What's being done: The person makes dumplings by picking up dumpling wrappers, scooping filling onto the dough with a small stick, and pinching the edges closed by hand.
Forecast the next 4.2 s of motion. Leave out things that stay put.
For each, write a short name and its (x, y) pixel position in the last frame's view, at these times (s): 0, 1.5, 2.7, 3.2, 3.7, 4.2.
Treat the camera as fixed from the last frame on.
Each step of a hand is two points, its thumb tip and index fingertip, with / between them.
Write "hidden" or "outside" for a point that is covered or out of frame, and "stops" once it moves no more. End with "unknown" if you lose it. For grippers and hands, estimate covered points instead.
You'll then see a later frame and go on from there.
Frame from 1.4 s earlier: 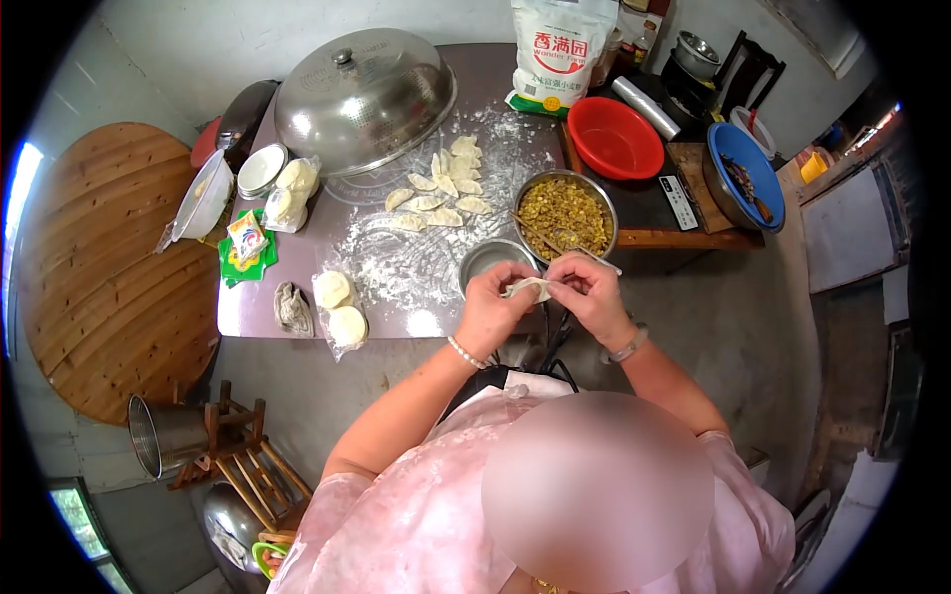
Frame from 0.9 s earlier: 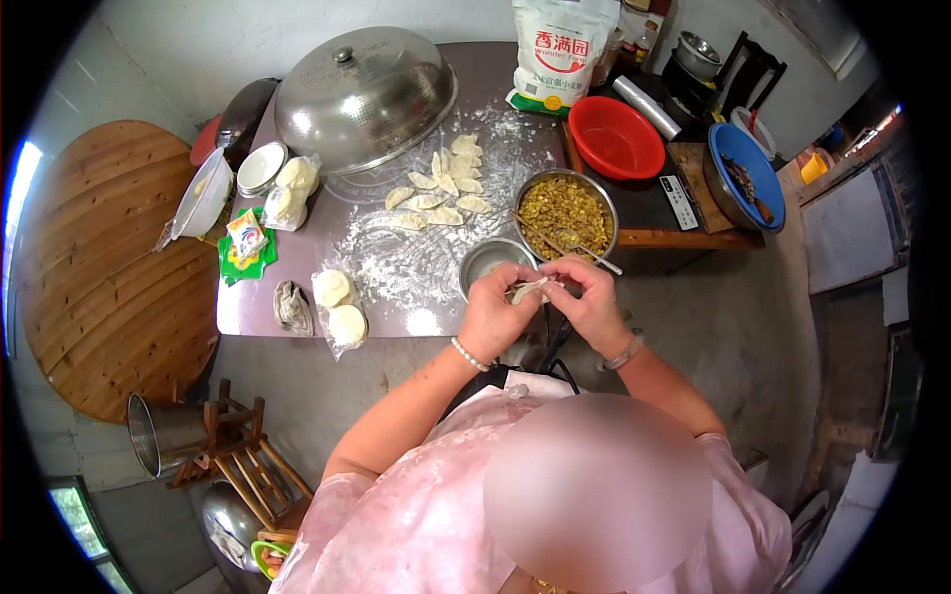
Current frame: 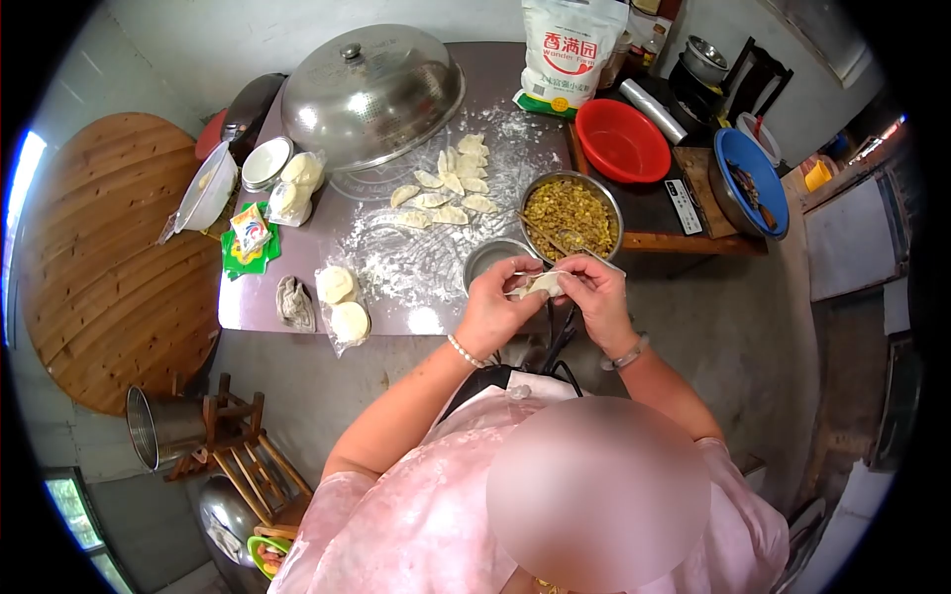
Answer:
left hand: (544, 295)/(536, 265) (535, 289)/(534, 272) (530, 288)/(526, 274) (525, 287)/(521, 282) (532, 293)/(529, 281) (525, 287)/(522, 284)
right hand: (562, 275)/(556, 271) (548, 282)/(546, 267) (545, 285)/(542, 279) (539, 289)/(539, 284) (544, 285)/(545, 274) (539, 283)/(538, 277)

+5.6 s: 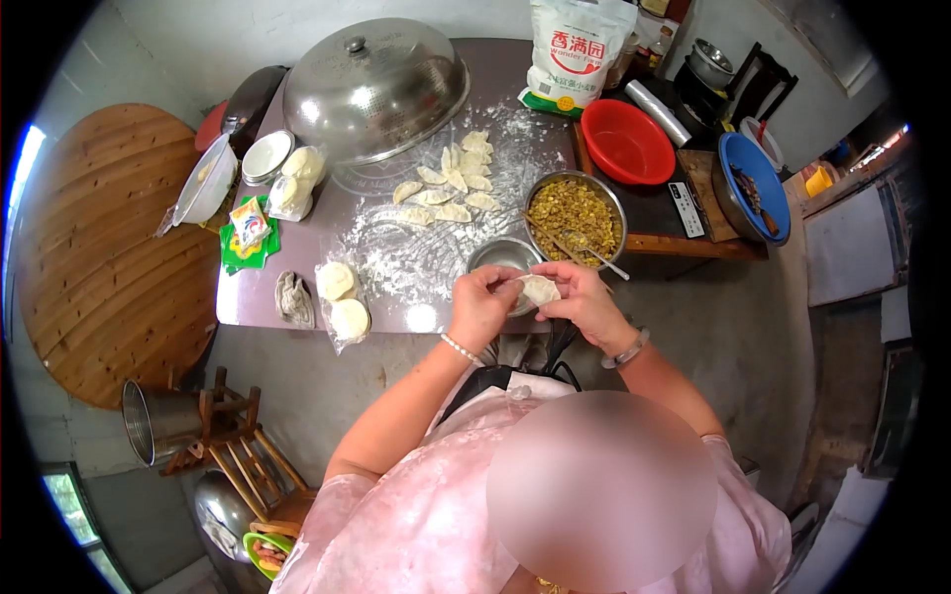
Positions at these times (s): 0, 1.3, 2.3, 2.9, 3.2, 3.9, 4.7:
folded dumpling: (538, 290) (395, 229) (382, 214) stops
left hand: (522, 284)/(518, 272) (396, 232)/(393, 234) (389, 309)/(390, 318) (345, 310)/(349, 301) (344, 310)/(349, 305) (347, 306)/(348, 303) (353, 310)/(354, 300)
right hand: (542, 306)/(532, 272) (549, 276)/(546, 265) (549, 276)/(554, 279) (570, 279)/(565, 277) stops

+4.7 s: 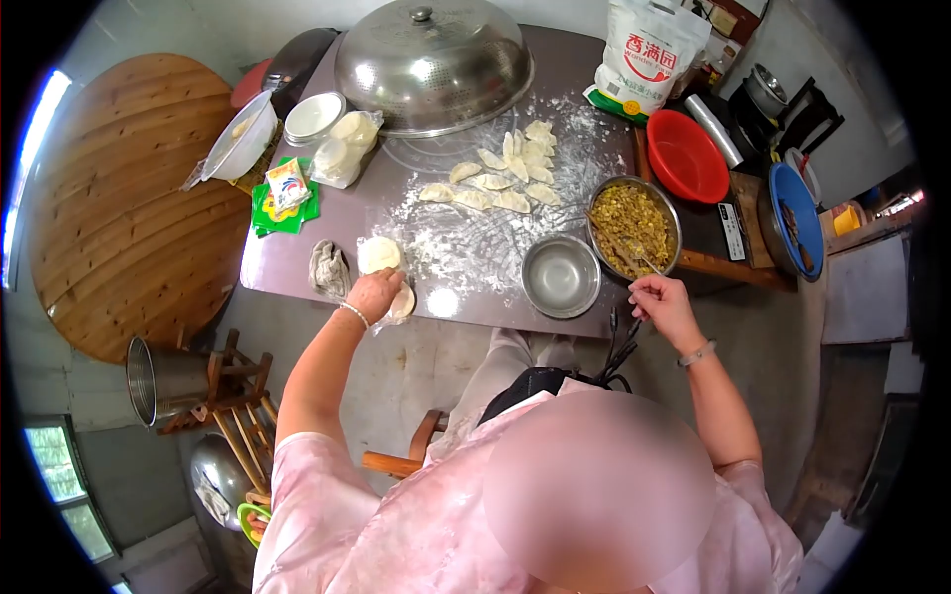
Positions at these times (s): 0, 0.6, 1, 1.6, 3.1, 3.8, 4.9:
round dumpling wrapper: (379, 257) (430, 271) (521, 307) (517, 298) (547, 283) (529, 294) (552, 303)
left hand: (397, 290)/(399, 280) (411, 257)/(414, 255) (493, 284)/(504, 282) (522, 311)/(519, 289) (515, 252)/(552, 248) (497, 266)/(540, 262) (522, 273)/(561, 273)
right hand: (635, 293)/(630, 289) (605, 282)/(599, 272) (538, 328)/(518, 286) (534, 311)/(531, 295) (576, 282)/(569, 272) (663, 262)/(672, 257) (656, 267)/(653, 269)

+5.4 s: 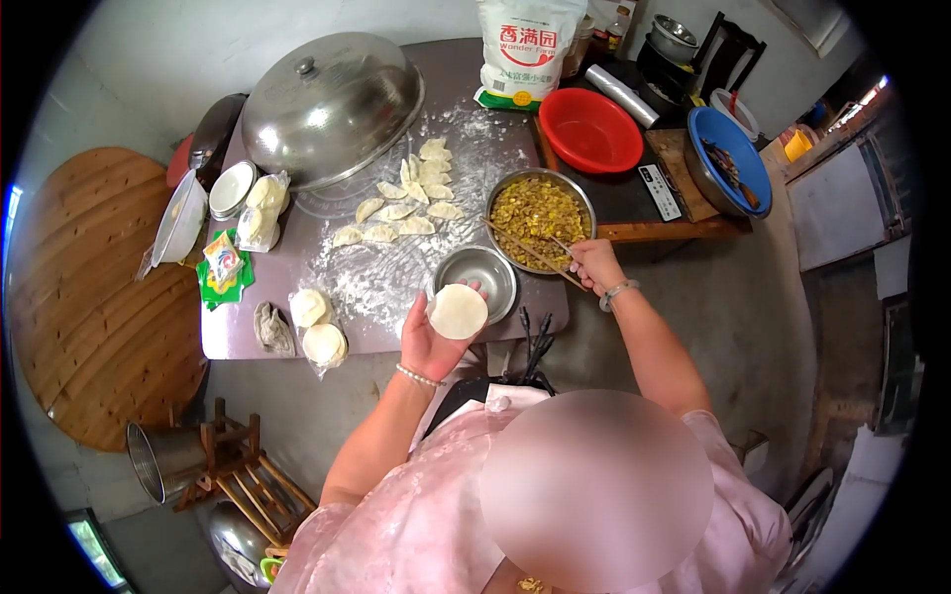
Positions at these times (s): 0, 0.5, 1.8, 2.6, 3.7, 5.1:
round dumpling wrapper: (458, 312) (475, 263) (490, 255) (483, 264) (483, 271) (431, 305)
metal spoon: (565, 247) (560, 238) (536, 247) hidden hidden (572, 255)
small wooden stick: (539, 258) (539, 258) (539, 258) (539, 258) (529, 261) (518, 292)
left hand: (418, 290)/(463, 281) (436, 244)/(479, 233) (463, 236)/(490, 225) (458, 245)/(486, 233) (456, 250)/(485, 238) (403, 291)/(429, 277)
right hand: (574, 252)/(568, 253) (575, 245)/(569, 249) (563, 260)/(552, 262) (552, 243)/(529, 226) (527, 263)/(507, 255) (537, 302)/(532, 300)

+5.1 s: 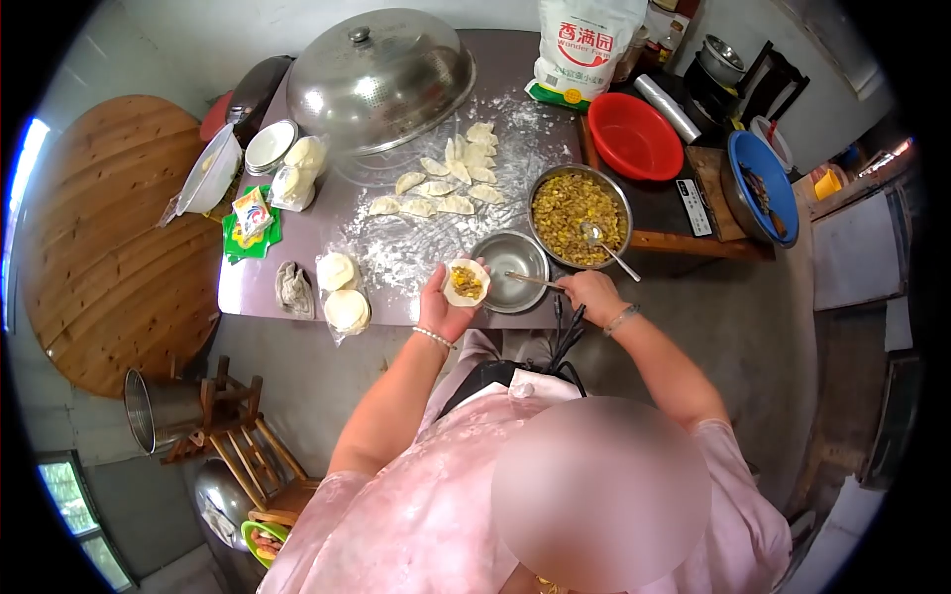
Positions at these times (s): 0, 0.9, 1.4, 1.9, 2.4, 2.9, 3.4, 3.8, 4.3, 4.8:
round dumpling wrapper: (465, 282) (494, 275) (483, 276) (497, 280) (505, 276) (506, 263) (476, 261) (479, 258) (482, 253) (484, 248)
small wooden stick: (547, 284) (541, 278) (540, 278) (541, 278) (540, 276) (528, 276) (543, 280) (549, 271) (545, 281) (538, 286)
left hand: (439, 264)/(467, 254) (467, 256)/(499, 252) (450, 255)/(486, 250) (467, 253)/(503, 256) (466, 249)/(512, 250) (459, 243)/(511, 238) (429, 245)/(480, 239) unknown

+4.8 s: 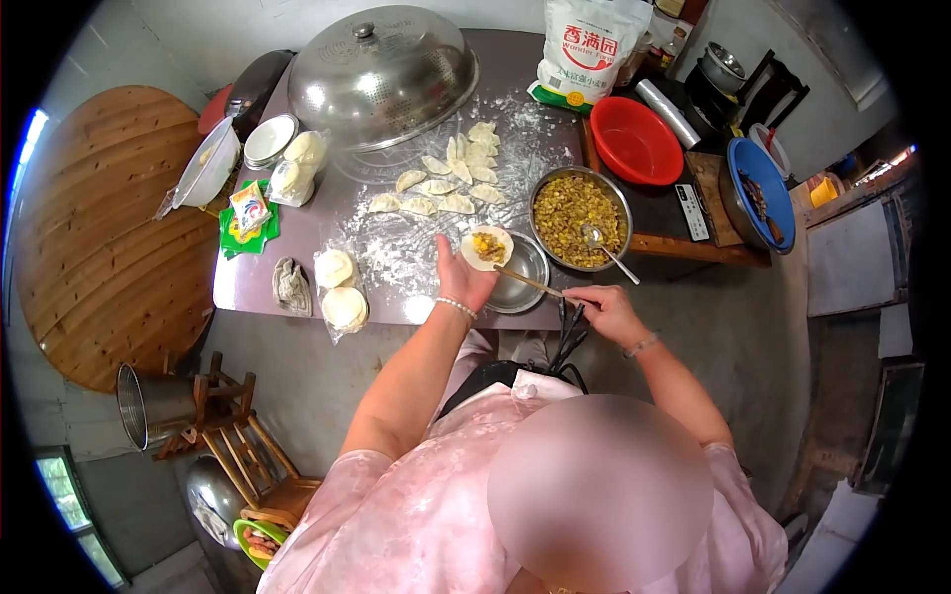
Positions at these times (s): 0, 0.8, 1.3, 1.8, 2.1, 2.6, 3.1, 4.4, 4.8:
round dumpling wrapper: (486, 248) (497, 250) (497, 251) (498, 252) (486, 252) (464, 259) (499, 265) (485, 267) (488, 265)
small wooden stick: (539, 287) (530, 286) (533, 275) (524, 274) (538, 269) (540, 288) (533, 284) (550, 242) (551, 244)
left hand: (436, 235)/(489, 226) (445, 233)/(500, 226) (443, 232)/(501, 226) (447, 234)/(502, 227) (435, 236)/(490, 229) (413, 245)/(464, 233) (450, 245)/(502, 239) (434, 250)/(487, 241) (438, 248)/(491, 239)
right hand: (581, 303)/(568, 292) (570, 299)/(559, 288) (569, 294)/(560, 282) (565, 292)/(554, 280) (574, 290)/(565, 277) (563, 299)/(554, 292) (577, 302)/(563, 289) (574, 253)/(577, 255) (574, 257)/(575, 254)

